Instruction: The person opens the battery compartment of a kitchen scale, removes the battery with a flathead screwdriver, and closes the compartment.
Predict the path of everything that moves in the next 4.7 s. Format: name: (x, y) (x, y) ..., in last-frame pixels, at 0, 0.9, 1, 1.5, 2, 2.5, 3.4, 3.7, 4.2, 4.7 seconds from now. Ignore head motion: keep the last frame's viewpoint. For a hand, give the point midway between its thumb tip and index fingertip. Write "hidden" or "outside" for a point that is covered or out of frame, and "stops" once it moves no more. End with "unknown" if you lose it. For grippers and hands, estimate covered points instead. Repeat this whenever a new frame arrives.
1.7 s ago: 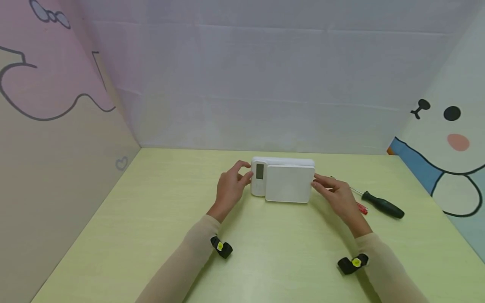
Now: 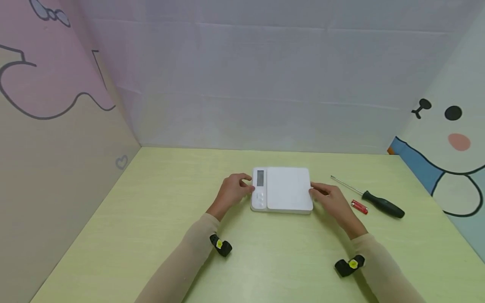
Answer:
white kitchen scale: (282, 190) (282, 196) (281, 196) (282, 196) (282, 196) (282, 196) (280, 195) (281, 198) stops
left hand: (252, 184) (253, 192) (253, 193) (250, 187) (254, 175) (258, 177) (251, 186) (252, 192) (254, 196) (254, 197)
right hand: (309, 186) (306, 193) (307, 193) (307, 194) (309, 212) (309, 224) (308, 212) (304, 215) (301, 213) (301, 207)

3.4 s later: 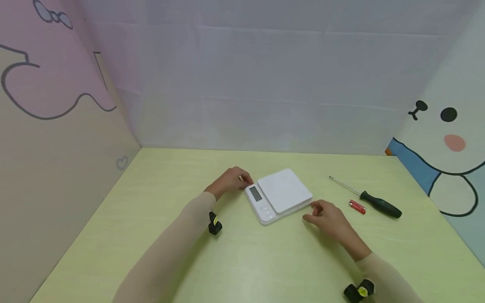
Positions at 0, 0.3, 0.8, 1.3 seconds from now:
left hand: (249, 186) (250, 192) (252, 196) (253, 197)

